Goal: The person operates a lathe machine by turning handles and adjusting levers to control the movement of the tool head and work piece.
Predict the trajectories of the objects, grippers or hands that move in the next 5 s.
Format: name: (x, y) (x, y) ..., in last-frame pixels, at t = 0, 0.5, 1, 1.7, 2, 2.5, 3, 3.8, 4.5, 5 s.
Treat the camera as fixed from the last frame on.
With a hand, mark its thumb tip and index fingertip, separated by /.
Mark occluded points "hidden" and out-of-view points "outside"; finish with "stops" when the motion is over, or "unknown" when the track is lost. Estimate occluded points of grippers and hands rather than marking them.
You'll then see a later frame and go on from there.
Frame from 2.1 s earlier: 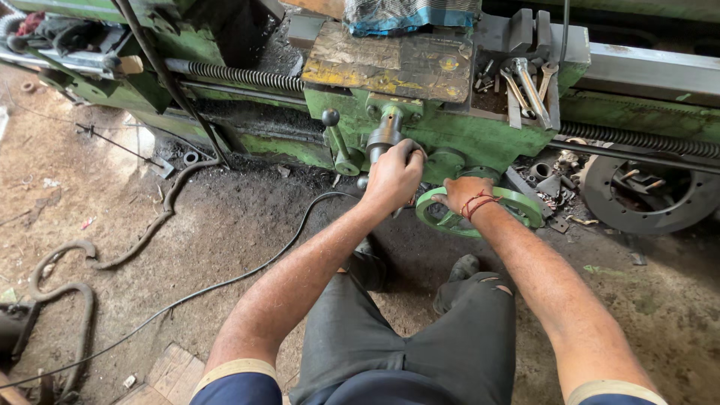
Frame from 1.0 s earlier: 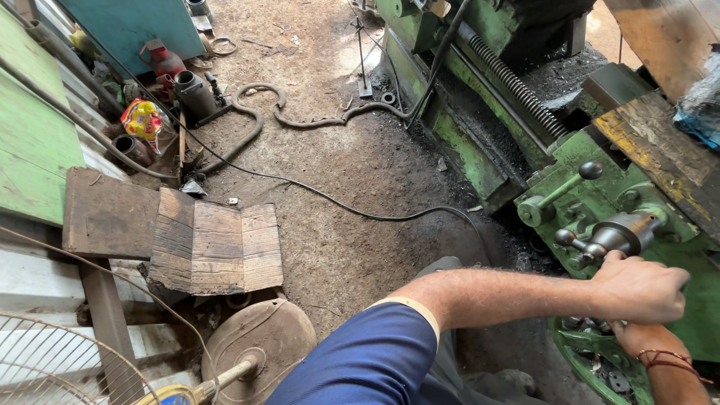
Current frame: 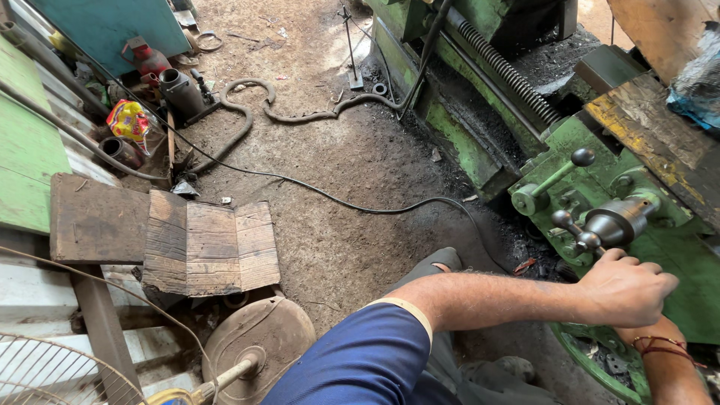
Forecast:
steel ball-ended crank handle: (593, 244) (592, 242) (598, 242) (601, 245) (604, 246) (581, 251) (573, 249) (570, 241) stops
left hand: (651, 301)/(658, 295) (643, 303)/(647, 294) (647, 304)/(652, 298) (627, 309)/(640, 305) (622, 302)/(627, 292) (595, 289)/(593, 263) (570, 279)/(568, 250) (549, 261)/(564, 230) (535, 258)/(563, 225) (528, 249)/(563, 224)
right hand: (603, 301)/(609, 287) (598, 297)/(601, 292) (625, 314)/(625, 318) (620, 310)/(632, 314) (611, 305)/(633, 313) (605, 304)/(627, 313) (606, 306)/(628, 315) (605, 305)/(626, 314) (600, 305)/(620, 313) (598, 304)/(618, 312)

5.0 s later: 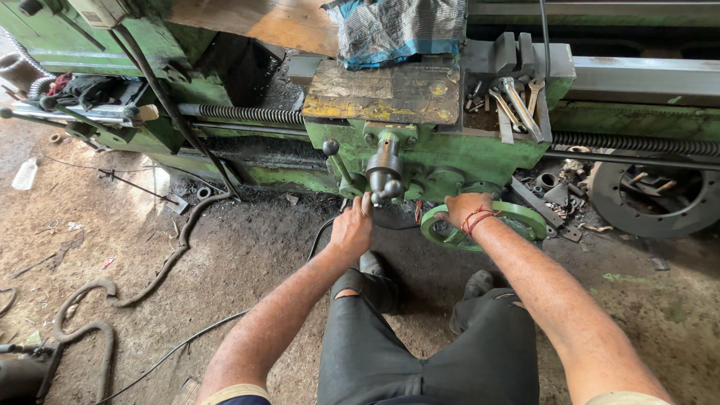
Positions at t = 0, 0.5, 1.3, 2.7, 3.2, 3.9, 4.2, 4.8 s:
left hand: (363, 225)/(364, 191) (356, 221)/(363, 190) (349, 220)/(361, 188) (366, 194)/(349, 209) (366, 195)/(346, 205) (370, 196)/(347, 190) stops
right hand: (436, 215)/(452, 206) (435, 215)/(450, 207) (435, 217)/(449, 209) (436, 214)/(450, 205) (434, 216)/(450, 207) (434, 216)/(451, 207) (434, 215)/(450, 207) (449, 210)/(458, 201)

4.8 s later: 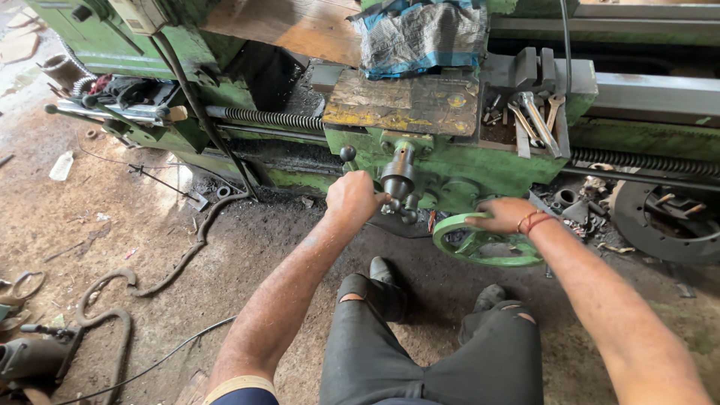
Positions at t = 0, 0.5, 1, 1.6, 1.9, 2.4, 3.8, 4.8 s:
left hand: (390, 200)/(363, 197) (388, 201)/(370, 193) (382, 194)/(377, 189) (380, 169)/(395, 189) (387, 169)/(398, 182) (401, 173)/(408, 189) (437, 189)/(424, 188) (454, 212)/(443, 206)
right hand: (466, 222)/(476, 213) (458, 226)/(478, 220) (458, 225)/(485, 222) (458, 224)/(486, 221) stops

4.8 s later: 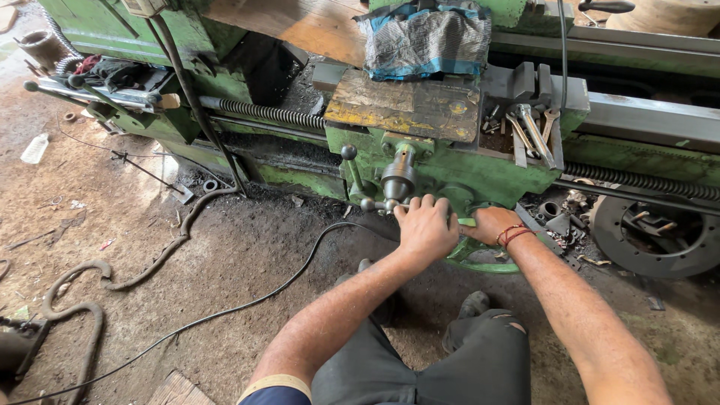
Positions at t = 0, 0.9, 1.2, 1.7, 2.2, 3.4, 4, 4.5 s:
left hand: (452, 218)/(442, 212) (439, 220)/(414, 207) (437, 224)/(414, 210) (416, 232)/(399, 214) (399, 234)/(383, 205) (371, 230)/(382, 195) (372, 219)/(365, 200) (380, 208)/(363, 219)
right hand: (459, 231)/(481, 228) (445, 232)/(472, 226) stops

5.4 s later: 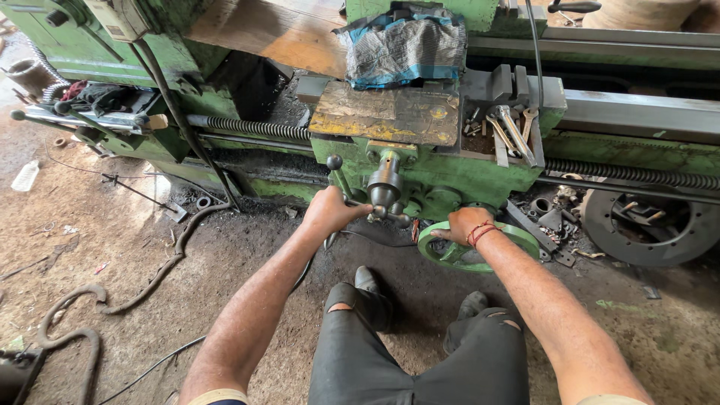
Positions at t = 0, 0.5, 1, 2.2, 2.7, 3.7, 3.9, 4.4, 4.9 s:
steel ball-ended crank handle: (375, 210) (374, 210) (375, 211) (373, 209) (376, 210) (388, 216) (391, 215) (412, 212) (387, 212)
left hand: (370, 212)/(350, 210) (373, 210)/(346, 207) (376, 210)/(353, 199) (364, 175)/(375, 187) (378, 176)/(386, 191) (399, 182)/(402, 193) (403, 183)/(403, 195) (441, 197)/(452, 177) (424, 191)/(422, 193)
right hand: (432, 234)/(459, 229) (431, 234)/(457, 229) (431, 234)/(459, 229) (434, 233)/(462, 228) (433, 233)/(462, 227) (431, 234)/(457, 227) (434, 233)/(460, 227) (453, 236)/(469, 224) (432, 236)/(462, 229)

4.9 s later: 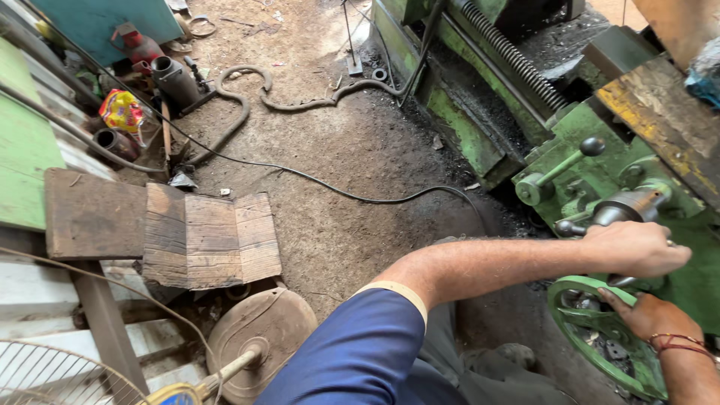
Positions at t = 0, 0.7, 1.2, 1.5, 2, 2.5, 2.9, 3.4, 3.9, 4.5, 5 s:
steel ball-ended crank handle: (596, 236) (609, 224) (612, 226) (617, 226) (617, 225) (617, 223) (618, 226) (615, 226) (608, 232) (599, 233) (605, 230)
left hand: (681, 256)/(659, 252) (692, 263)/(662, 258) (692, 265)/(664, 258) (693, 265)/(668, 258) (694, 268)/(670, 259) (688, 273)/(666, 262) (675, 280)/(663, 271) (660, 284)/(654, 275) (642, 291)/(642, 281) (627, 285)/(637, 275) (617, 283)/(632, 269)
right hand: (600, 292)/(634, 313) (618, 296)/(643, 301) (621, 291)/(635, 290) (630, 291)/(641, 294) (630, 292)/(645, 298) (637, 298)/(652, 301) (647, 301)/(651, 298) (641, 298)/(655, 303) (626, 293)/(655, 310) (609, 288)/(642, 304) (612, 286)/(641, 305)

